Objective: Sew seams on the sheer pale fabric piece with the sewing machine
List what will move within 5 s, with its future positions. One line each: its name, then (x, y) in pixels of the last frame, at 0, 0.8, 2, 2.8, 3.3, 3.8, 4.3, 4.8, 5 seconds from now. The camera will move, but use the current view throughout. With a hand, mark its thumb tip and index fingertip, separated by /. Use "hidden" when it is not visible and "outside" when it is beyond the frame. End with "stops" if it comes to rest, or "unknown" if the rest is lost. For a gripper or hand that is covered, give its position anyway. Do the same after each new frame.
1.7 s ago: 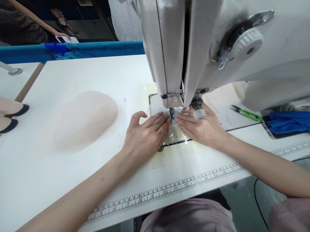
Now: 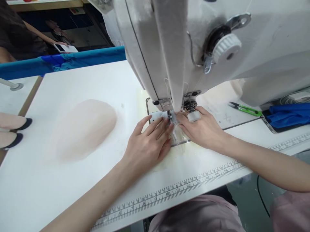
left hand: (169, 138)/(175, 126) (172, 138)/(176, 126) (170, 146)/(176, 134) (169, 142)/(173, 132) (167, 138)/(172, 129) (169, 141)/(174, 132) (171, 132)/(172, 122) (172, 124)/(174, 125) (172, 127)/(176, 127)
right hand: (182, 123)/(180, 122) (180, 122)/(178, 119) (182, 135)/(179, 139) (183, 132)/(178, 133) (181, 129)/(177, 131) (183, 132)/(179, 136) (180, 123)/(181, 125) (180, 122)/(179, 122) (179, 124)/(177, 125)

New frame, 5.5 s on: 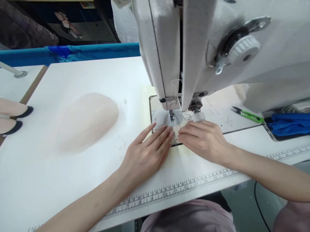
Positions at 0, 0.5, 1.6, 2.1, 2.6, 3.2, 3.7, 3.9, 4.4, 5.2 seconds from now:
sheer pale fabric piece: (174, 128) (174, 126) (172, 126) (171, 124) (172, 122) (171, 133) (165, 141) (167, 141) (168, 147) (164, 152)
left hand: (168, 145)/(176, 135) (168, 144)/(175, 133) (172, 140)/(173, 125) (172, 134)/(170, 117) (169, 131)/(166, 113) (161, 134)/(160, 131) (161, 129)/(159, 136) (159, 128)/(156, 136) (174, 148)/(170, 140) (168, 144)/(172, 145)
right hand: (186, 133)/(182, 139) (181, 136)/(181, 140) (178, 130)/(176, 126) (178, 126)/(176, 121) (182, 124)/(180, 123) (181, 129)/(181, 129) (177, 147)/(176, 149) (178, 148)/(178, 148) (180, 142)/(178, 137) (181, 142)/(177, 147)

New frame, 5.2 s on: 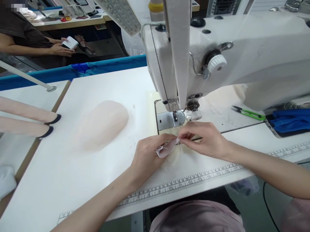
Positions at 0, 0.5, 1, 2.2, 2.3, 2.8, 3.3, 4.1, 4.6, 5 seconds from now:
sheer pale fabric piece: (169, 148) (167, 153) (170, 158) (173, 125) (174, 125) (174, 125) (175, 123) (175, 124) (173, 130) (175, 125)
left hand: (172, 141)/(175, 142) (175, 141)/(173, 143) (176, 146)/(179, 143) (179, 143)/(185, 132) (179, 142)/(185, 132) (177, 139)/(181, 128) (177, 136)/(180, 125) (176, 136)/(179, 125) (159, 131)/(167, 134) (176, 126)/(167, 137)
right hand: (183, 139)/(180, 143) (182, 144)/(179, 144) (183, 159)/(183, 159) (181, 123)/(182, 126) (181, 123)/(182, 125) (188, 126)/(183, 127) (187, 125)/(182, 125) (188, 123)/(182, 123) (184, 124)/(181, 127) (183, 120)/(181, 123)

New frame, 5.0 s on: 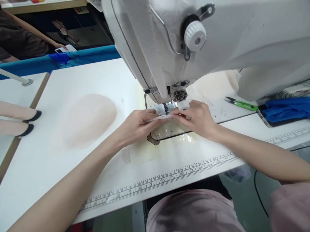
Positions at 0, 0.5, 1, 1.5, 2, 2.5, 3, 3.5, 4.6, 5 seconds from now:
left hand: (165, 119)/(157, 131) (165, 136)/(173, 128) (163, 134)/(172, 125) (162, 126)/(169, 118) (161, 132)/(171, 123) (161, 129)/(169, 119) (164, 129)/(168, 118) (158, 126)/(156, 122) (162, 129)/(170, 118) (163, 128)/(170, 118)
right hand: (173, 113)/(172, 116) (177, 122)/(176, 129) (174, 119)/(175, 124) (177, 114)/(171, 117) (179, 119)/(171, 121) (179, 117)/(170, 118) (178, 116)/(171, 116) (176, 124)/(169, 125) (172, 117)/(172, 114) (173, 116)/(173, 116)

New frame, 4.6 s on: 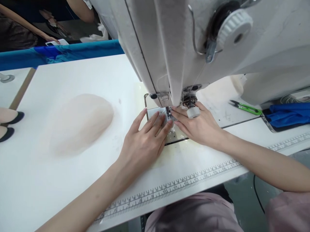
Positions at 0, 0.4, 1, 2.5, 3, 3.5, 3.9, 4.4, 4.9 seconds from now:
sheer pale fabric piece: (170, 124) (170, 123) (171, 123) (169, 123) (169, 122) (168, 120) (158, 147) (161, 165) (95, 214)
left hand: (165, 134)/(174, 123) (166, 133)/(174, 122) (164, 134)/(175, 120) (164, 132)/(170, 121) (163, 127)/(168, 113) (162, 127)/(166, 114) (153, 144)/(148, 153) (142, 185)/(147, 157) (110, 205)/(105, 158)
right hand: (176, 121)/(175, 118) (177, 121)/(176, 119) (184, 123)/(174, 124) (185, 124)/(175, 125) (183, 120)/(174, 119) (183, 122)/(174, 119) (180, 160)/(170, 143) (166, 144)/(156, 158) (117, 192)/(63, 219)

